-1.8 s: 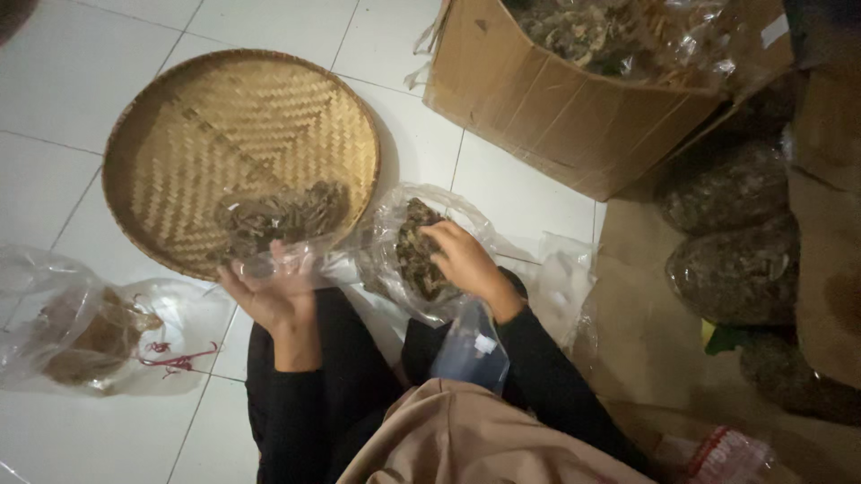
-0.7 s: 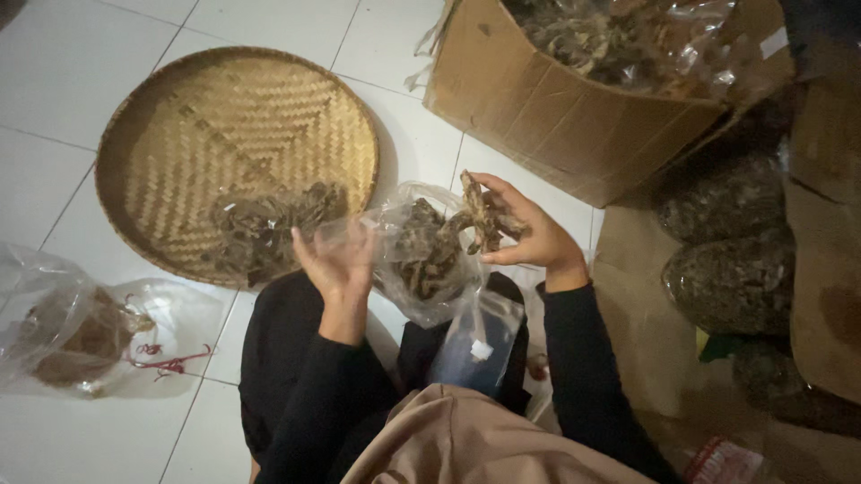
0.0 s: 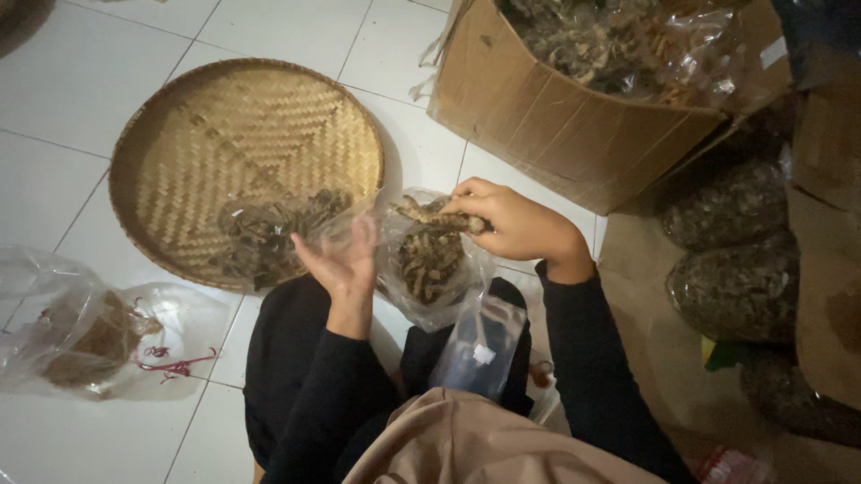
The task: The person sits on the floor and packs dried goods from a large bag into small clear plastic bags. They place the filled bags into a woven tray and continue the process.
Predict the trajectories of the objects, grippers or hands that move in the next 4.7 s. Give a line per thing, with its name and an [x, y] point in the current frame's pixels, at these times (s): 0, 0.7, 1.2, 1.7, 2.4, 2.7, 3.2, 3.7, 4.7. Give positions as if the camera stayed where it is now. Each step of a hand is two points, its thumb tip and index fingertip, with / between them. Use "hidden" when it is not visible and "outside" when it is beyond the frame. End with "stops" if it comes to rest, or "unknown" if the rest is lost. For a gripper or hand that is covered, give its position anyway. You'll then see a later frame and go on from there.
small clear plastic bag: [352, 231] [374, 226] [379, 233] [375, 232] [389, 234] [376, 234] [375, 228] [335, 228] [381, 236]
handful of dried pieces: [439, 216] [392, 224] [375, 229] hidden hidden hidden hidden hidden hidden
left hand: [295, 236]/[327, 222] [311, 231]/[352, 202] [303, 239]/[341, 189] [310, 232]/[325, 199] [331, 231]/[335, 193] [326, 230]/[328, 196] [339, 226]/[355, 196] [296, 230]/[310, 210] [337, 238]/[352, 221]
right hand: [475, 235]/[440, 214] [431, 230]/[393, 213] [421, 270]/[394, 257] [428, 270]/[410, 253] [424, 241]/[418, 231] [405, 260]/[398, 245] [415, 238]/[406, 224] [434, 262]/[417, 241] [454, 265]/[468, 254]

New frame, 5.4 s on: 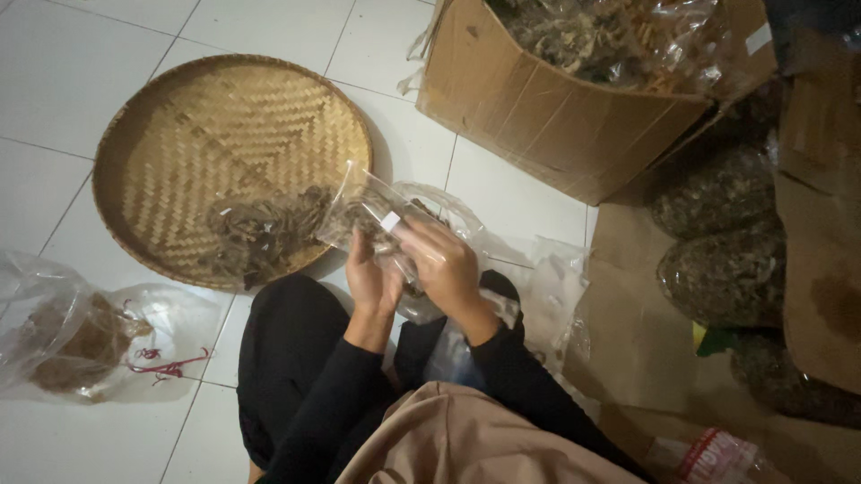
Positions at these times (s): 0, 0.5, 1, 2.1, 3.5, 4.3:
small clear plastic bag: [373, 222] [338, 224] [338, 226] [348, 224] [369, 228] [352, 225]
left hand: [354, 228]/[375, 208] [303, 237]/[314, 215] [302, 232]/[314, 214] [313, 233]/[327, 213] [322, 229]/[343, 203] [326, 234]/[346, 210]
right hand: [408, 246]/[400, 226] [414, 250]/[411, 232] [410, 252]/[408, 241] [482, 228]/[482, 214] [414, 244]/[419, 231] [400, 227]/[393, 200]

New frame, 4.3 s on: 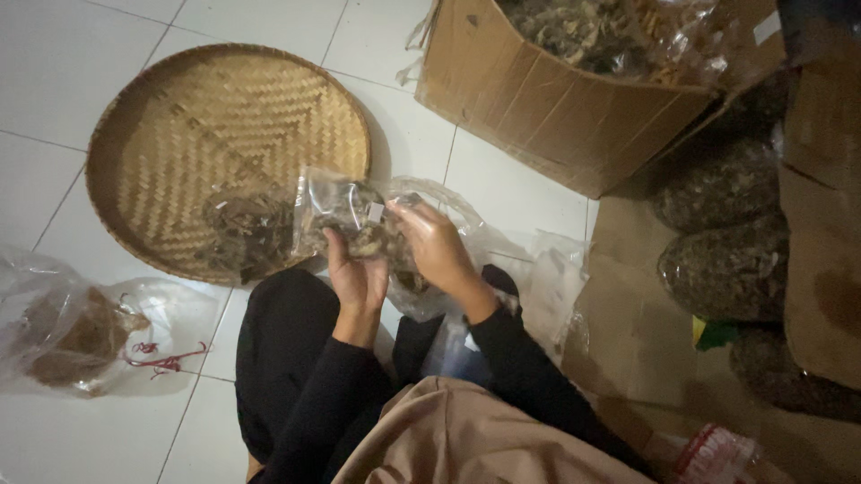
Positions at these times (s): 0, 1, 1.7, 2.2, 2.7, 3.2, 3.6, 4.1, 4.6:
small clear plastic bag: [350, 219] [337, 215] [334, 219] [341, 217] [362, 222] [356, 221] [345, 220] [374, 219] [339, 218]
left hand: [324, 228]/[344, 203] [296, 227]/[312, 203] [292, 224]/[313, 199] [298, 225]/[320, 202] [320, 229]/[339, 211] [313, 231]/[334, 211] [307, 231]/[325, 213] [353, 228]/[367, 211] [306, 223]/[323, 209]
right hand: [398, 222]/[391, 194] [458, 253]/[452, 242] [432, 238]/[415, 219] [456, 230]/[457, 220] [444, 237]/[437, 228] [437, 231]/[428, 225] [433, 234]/[434, 232] [416, 219]/[415, 214] [424, 264]/[422, 263]

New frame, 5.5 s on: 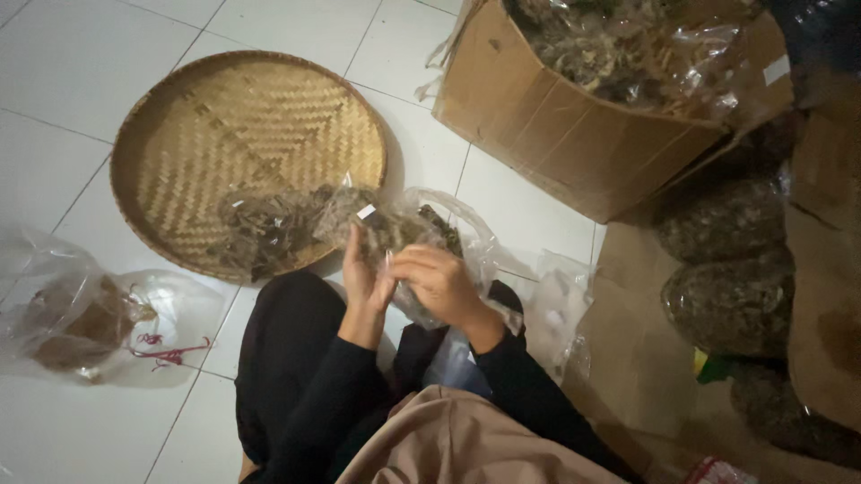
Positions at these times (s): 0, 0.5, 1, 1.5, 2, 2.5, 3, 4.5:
small clear plastic bag: [367, 226] [325, 196] [314, 199] stops
large clear bag of dried goods: [433, 254] [433, 254] [433, 254] [420, 254] [407, 259] [411, 259] [412, 247] [402, 255]
left hand: [353, 225]/[376, 213] [331, 179]/[338, 176] [386, 223]/[327, 187] [391, 202]/[403, 191] [326, 209]/[315, 216] [379, 265]/[369, 247] [358, 241]/[361, 242] [375, 255]/[345, 247]
right hand: [411, 268]/[394, 267] [459, 256]/[454, 248] [467, 261]/[507, 234] [455, 210]/[444, 212] [470, 205]/[484, 207] [457, 255]/[455, 266] [467, 243]/[467, 243] [445, 229]/[449, 231]

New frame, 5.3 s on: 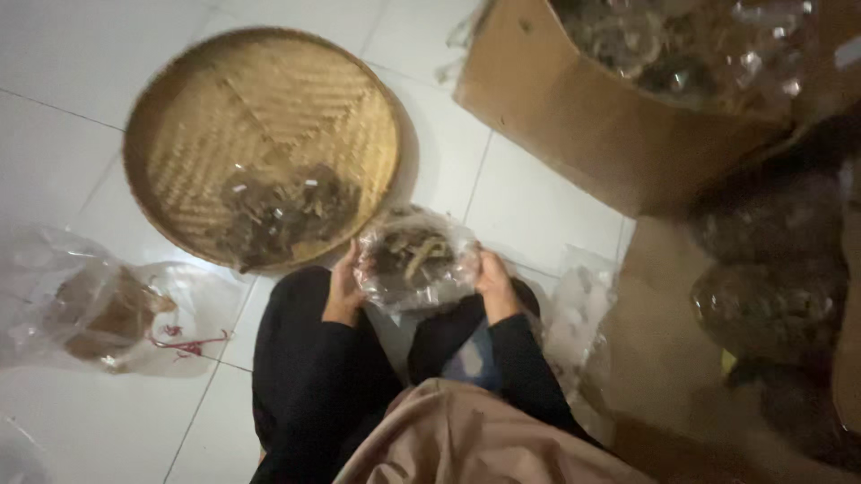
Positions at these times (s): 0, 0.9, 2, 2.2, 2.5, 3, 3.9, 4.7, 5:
small clear plastic bag: hidden hidden hidden [496, 351] [492, 349] [492, 344] [475, 288] [428, 286] [382, 288]
stack of empty clear bags: [472, 358] [472, 358] [512, 354] [506, 366] [498, 381] stops
left hand: [356, 225]/[376, 230] [391, 263]/[390, 244] [478, 386]/[466, 341] [461, 370]/[452, 341] [448, 365]/[447, 357] [448, 348]/[441, 338] [458, 248]/[428, 221] [398, 286]/[386, 224] [355, 294]/[333, 229]
right hand: [483, 224]/[473, 230] [479, 240]/[479, 243] [585, 296]/[596, 296] [582, 295]/[590, 295] [571, 284]/[579, 284] [567, 281]/[573, 279] [480, 282]/[488, 245] [407, 300]/[385, 256] [368, 326]/[343, 299]

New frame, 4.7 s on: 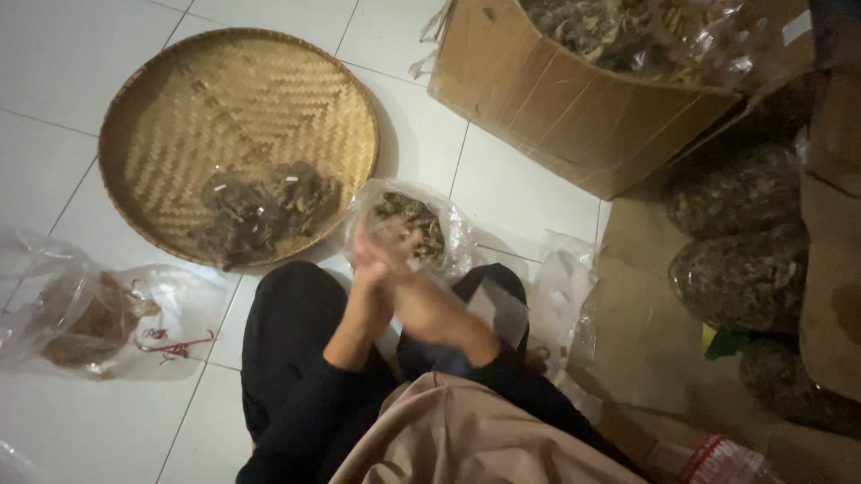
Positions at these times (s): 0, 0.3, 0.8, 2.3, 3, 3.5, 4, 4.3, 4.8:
small clear plastic bag: [410, 272] [365, 278] [307, 248] [318, 237] [337, 237] [361, 224] [353, 212] [362, 217] [362, 214]
handful of dried pieces: hidden hidden hidden hidden [439, 224] [384, 224] [368, 222] [339, 210] hidden
left hand: [379, 271]/[367, 215] [338, 283]/[315, 223] [256, 243]/[269, 235] [264, 241]/[295, 226] [282, 240]/[308, 223] [296, 238]/[322, 211] [304, 213]/[308, 184] [306, 209]/[325, 190] [315, 215]/[332, 195]
right hand: [390, 286]/[365, 243] [354, 316]/[328, 290] [421, 234]/[392, 211] [418, 230]/[412, 215] [435, 241]/[429, 206] [408, 246]/[402, 209] [408, 248]/[385, 226] [377, 250]/[364, 215] [403, 242]/[391, 226]

